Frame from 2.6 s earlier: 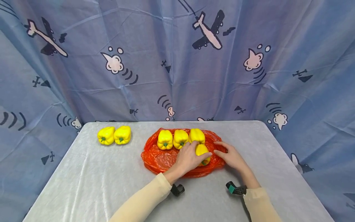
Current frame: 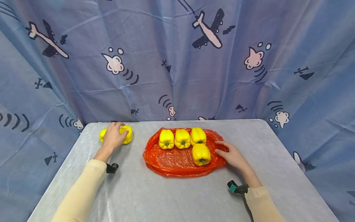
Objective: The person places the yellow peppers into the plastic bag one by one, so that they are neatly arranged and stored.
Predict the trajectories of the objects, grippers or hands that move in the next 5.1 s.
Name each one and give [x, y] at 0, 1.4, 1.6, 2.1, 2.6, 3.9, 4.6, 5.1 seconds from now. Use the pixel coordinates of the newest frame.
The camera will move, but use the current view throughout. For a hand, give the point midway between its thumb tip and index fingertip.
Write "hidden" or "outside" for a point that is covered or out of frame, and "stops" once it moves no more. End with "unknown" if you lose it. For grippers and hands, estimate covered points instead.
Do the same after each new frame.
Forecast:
yellow bell pepper: [125, 134] [132, 134] [135, 133] [143, 131] [155, 133] [178, 153] [180, 154] [183, 156]
left hand: [132, 127] [141, 130] [144, 129] [153, 127] [165, 129] [187, 147] [188, 148] [191, 148]

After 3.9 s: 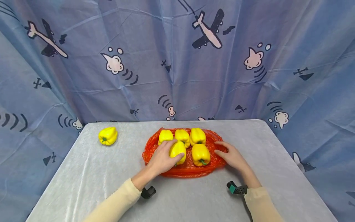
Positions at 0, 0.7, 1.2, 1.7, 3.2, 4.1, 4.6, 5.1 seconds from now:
left hand: [187, 147] [188, 148] [190, 149] [188, 148] [133, 128] [112, 126] [115, 129] [118, 131]

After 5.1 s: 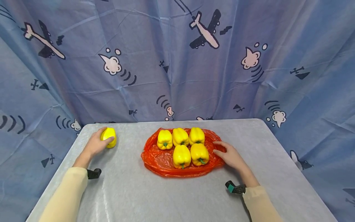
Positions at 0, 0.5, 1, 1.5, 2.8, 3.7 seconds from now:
yellow bell pepper: [109, 138] [114, 137] [124, 137] [136, 137] [158, 150] [163, 156]
left hand: [116, 132] [122, 131] [132, 131] [144, 131] [167, 144] [172, 150]

